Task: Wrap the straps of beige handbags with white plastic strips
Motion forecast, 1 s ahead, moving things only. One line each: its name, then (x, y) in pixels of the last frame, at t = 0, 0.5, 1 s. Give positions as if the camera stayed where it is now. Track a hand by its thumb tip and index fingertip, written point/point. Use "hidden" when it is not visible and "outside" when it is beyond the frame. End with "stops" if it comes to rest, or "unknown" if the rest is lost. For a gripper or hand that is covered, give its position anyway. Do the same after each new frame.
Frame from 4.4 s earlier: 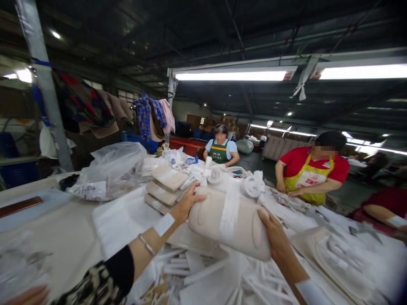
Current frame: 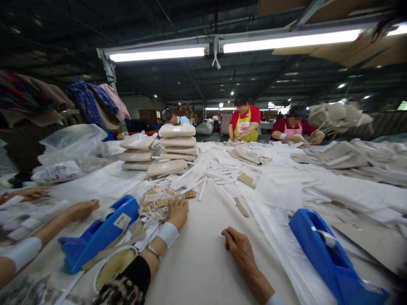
left hand: (186, 210)/(190, 205) (225, 202)/(220, 192) (218, 190)/(220, 190)
right hand: (225, 232)/(225, 243) (225, 231)/(223, 240) (226, 225)/(225, 234)

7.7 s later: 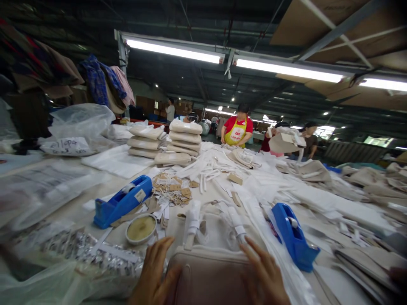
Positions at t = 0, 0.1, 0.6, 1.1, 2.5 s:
beige handbag with wrapped straps: (211, 269) (215, 271) (221, 261) stops
left hand: (173, 263)/(176, 239) (180, 245)/(183, 226) (218, 199)/(218, 195) (226, 189)/(225, 190) (208, 198)/(208, 190)
right hand: (242, 266)/(238, 247) (251, 242)/(248, 228) (242, 215)/(239, 211) (231, 208)/(227, 203) (223, 192)/(223, 188)

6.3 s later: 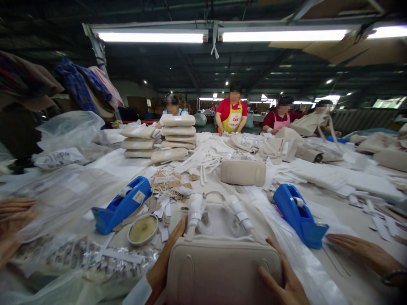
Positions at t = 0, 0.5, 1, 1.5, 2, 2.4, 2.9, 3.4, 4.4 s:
beige handbag with wrapped straps: (223, 264) (217, 252) (215, 249) (198, 260) (178, 263) (184, 265) (191, 260) (185, 260) (236, 251)
left hand: (188, 232)/(188, 217) (178, 218)/(185, 213) (192, 244)/(190, 224) (196, 255)/(184, 231) (194, 258)/(186, 235) (195, 256)/(186, 238) (196, 254)/(189, 240) (191, 266)/(195, 251) (201, 244)/(195, 232)

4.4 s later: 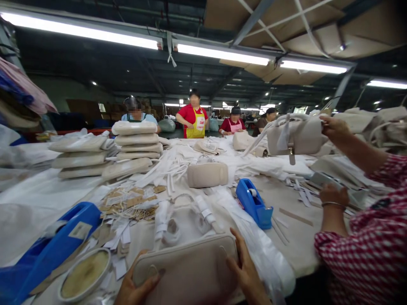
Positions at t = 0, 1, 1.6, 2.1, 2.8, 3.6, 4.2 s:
beige handbag with wrapped straps: (188, 268) (187, 264) (190, 265) (191, 264) (191, 260) (192, 253) (184, 249)
right hand: (234, 248)/(237, 228) (221, 252)/(220, 228) (218, 245)/(219, 236) (217, 237)/(225, 234) (215, 236)/(222, 231) (210, 211)/(210, 210) (185, 222)/(180, 217)

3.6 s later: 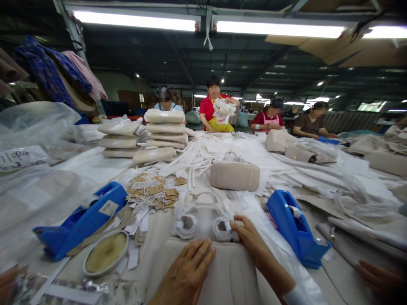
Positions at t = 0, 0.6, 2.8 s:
beige handbag with wrapped straps: (207, 267) (198, 258) (209, 218)
left hand: (195, 272)/(217, 252) (197, 268)/(213, 252) (211, 186)/(213, 186)
right hand: (233, 222)/(232, 220) (202, 227)/(197, 220) (189, 148)/(192, 151)

